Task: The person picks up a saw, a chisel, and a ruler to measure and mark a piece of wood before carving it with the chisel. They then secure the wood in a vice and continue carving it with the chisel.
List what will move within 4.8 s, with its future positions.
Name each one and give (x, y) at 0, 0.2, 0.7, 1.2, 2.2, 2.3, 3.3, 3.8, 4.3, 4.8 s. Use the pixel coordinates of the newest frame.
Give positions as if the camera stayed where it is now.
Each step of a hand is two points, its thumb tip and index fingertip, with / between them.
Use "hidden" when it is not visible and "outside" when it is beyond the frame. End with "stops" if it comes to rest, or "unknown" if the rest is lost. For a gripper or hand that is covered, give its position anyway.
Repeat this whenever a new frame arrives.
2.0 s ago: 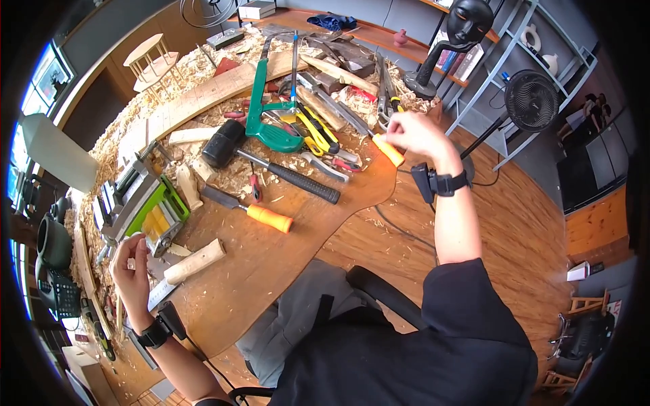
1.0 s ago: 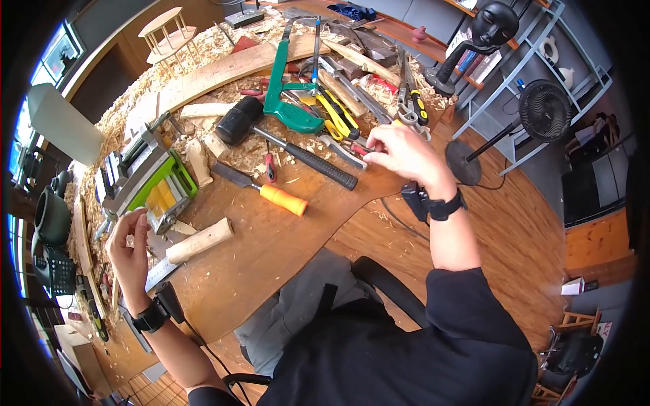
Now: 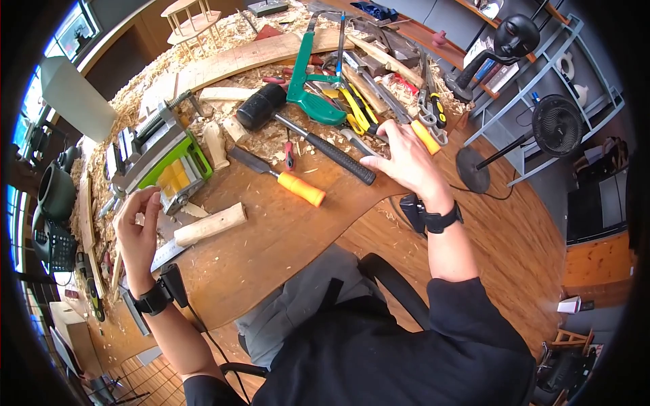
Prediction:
grey-handled pliers: (356, 142) (360, 140) (376, 141) (402, 136) (370, 122) (378, 119) (371, 137) (394, 113) (409, 95) (410, 129)
right hand: (369, 158)/(384, 133) (371, 153)/(380, 121) (411, 155)/(406, 136) (423, 181)/(392, 150) (371, 173)/(340, 144) (379, 164)/(348, 141) (372, 171)/(346, 152) (390, 155)/(369, 124) (411, 133)/(412, 115) (425, 159)/(427, 138)

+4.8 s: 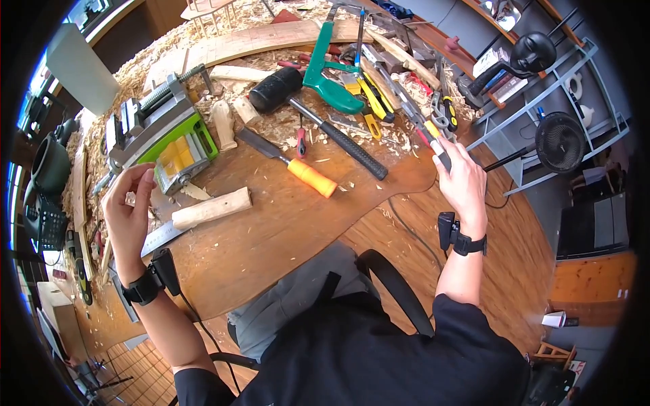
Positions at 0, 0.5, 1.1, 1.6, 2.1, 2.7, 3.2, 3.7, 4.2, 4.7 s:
grey-handled pliers: (425, 129) (411, 146) (407, 138) (418, 133) (393, 133) (399, 131) (365, 129) stops
green hacksaw: (331, 62) (331, 62) (331, 62) (331, 62) (331, 62) (331, 62) (331, 62) (331, 62) (331, 62) (327, 48)
right hand: (437, 160)/(441, 140) (423, 163)/(432, 143) (412, 156)/(426, 139) (424, 155)/(439, 138) (403, 150)/(419, 134) (410, 148)/(423, 134) (368, 142)/(387, 131) (366, 141)/(388, 129) (341, 67)/(348, 54) (325, 97)/(338, 81)

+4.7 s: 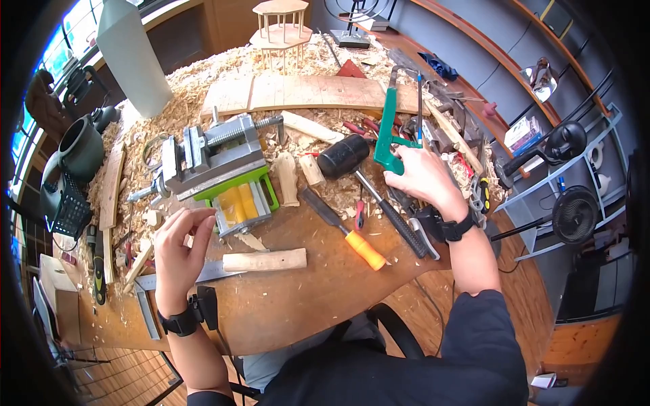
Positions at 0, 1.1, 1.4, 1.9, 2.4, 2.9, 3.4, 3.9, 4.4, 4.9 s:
green hacksaw: (398, 127) (435, 136) (403, 150) stops
short pale wood piece: (264, 261) (264, 261) (264, 261) (264, 261) (264, 261) (264, 261) (268, 258) (285, 245) (295, 216) (318, 157)
left hand: (209, 220)/(209, 215) (208, 217)/(207, 215) (207, 217)/(205, 214) (202, 215)/(203, 210) (153, 204)/(159, 201) (120, 207)/(128, 201) (134, 202)/(143, 200) (153, 199)/(149, 187) (177, 202)/(154, 169) (179, 203)/(159, 173)
right hand: (390, 177)/(401, 160) (460, 187)/(461, 172) (532, 154)/(535, 147) (502, 155)/(500, 155) (364, 133)/(366, 135) (274, 251)/(282, 234) (296, 272)/(298, 252) (308, 258)/(306, 233) (327, 223)/(330, 199) (365, 179)/(371, 150)

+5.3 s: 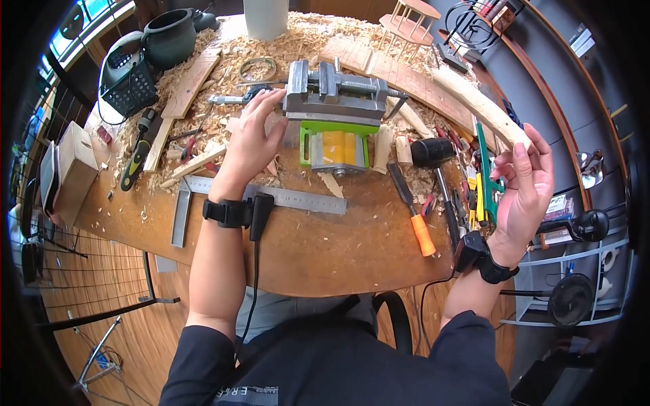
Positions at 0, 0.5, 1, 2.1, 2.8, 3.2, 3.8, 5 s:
short pale wood piece: (481, 107) (487, 121) (471, 82) (459, 95) (457, 98) (408, 128) (371, 151) (382, 150)
metal vise with green base: (335, 110) (335, 110) (335, 112) (337, 130) stops
left hand: (283, 120)/(283, 90) (300, 123)/(283, 73) (307, 117)/(291, 60) (311, 141)/(295, 79) (304, 145)/(290, 74) (333, 127)/(335, 92) (350, 166)/(352, 146) (359, 167)/(360, 144)
right hand: (519, 146)/(523, 125) (523, 155)/(524, 139) (508, 119)/(502, 106) (501, 131)/(492, 115) (496, 130)/(489, 114) (467, 135)/(457, 114) (424, 139)/(419, 128) (438, 125)/(421, 124)

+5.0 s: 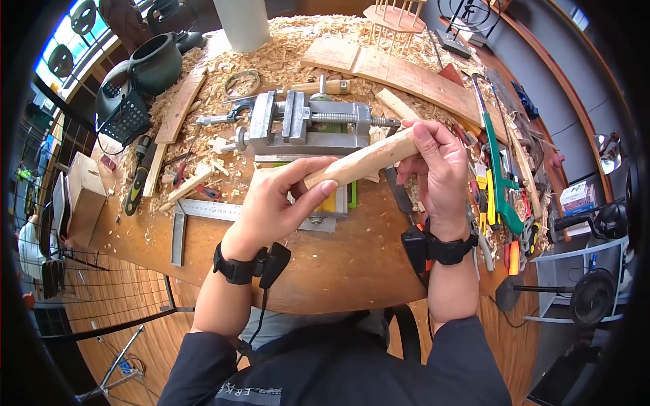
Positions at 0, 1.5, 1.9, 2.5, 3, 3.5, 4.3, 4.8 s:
short pale wood piece: (363, 160) (257, 102) (259, 97) (265, 100) (269, 103) stops
left hand: (331, 185)/(331, 159) (237, 127)/(239, 109) (245, 127)/(242, 109) (256, 129)/(248, 109) (265, 130)/(251, 108) (267, 127)/(255, 107) stops
right hand: (421, 125)/(403, 126) (400, 109)/(389, 129) (396, 105)/(396, 87) (401, 168)/(391, 152) (389, 140)/(386, 128) (399, 109)/(392, 107) (399, 141)/(404, 137) (394, 141)/(397, 132)

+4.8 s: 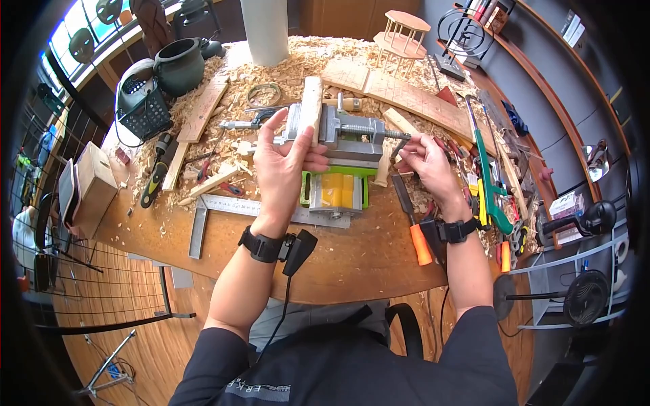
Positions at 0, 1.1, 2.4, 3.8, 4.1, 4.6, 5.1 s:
short pale wood piece: (311, 111) (292, 113) (310, 116) stops
left hand: (309, 129)/(292, 114) (283, 147)/(298, 145) (297, 151)/(312, 148) stops
right hand: (401, 150)/(403, 144) (403, 153)/(401, 155) (411, 106)/(402, 110) (393, 122)/(389, 128) (411, 135)/(396, 144) (405, 111)/(396, 116) (395, 145)/(385, 142)

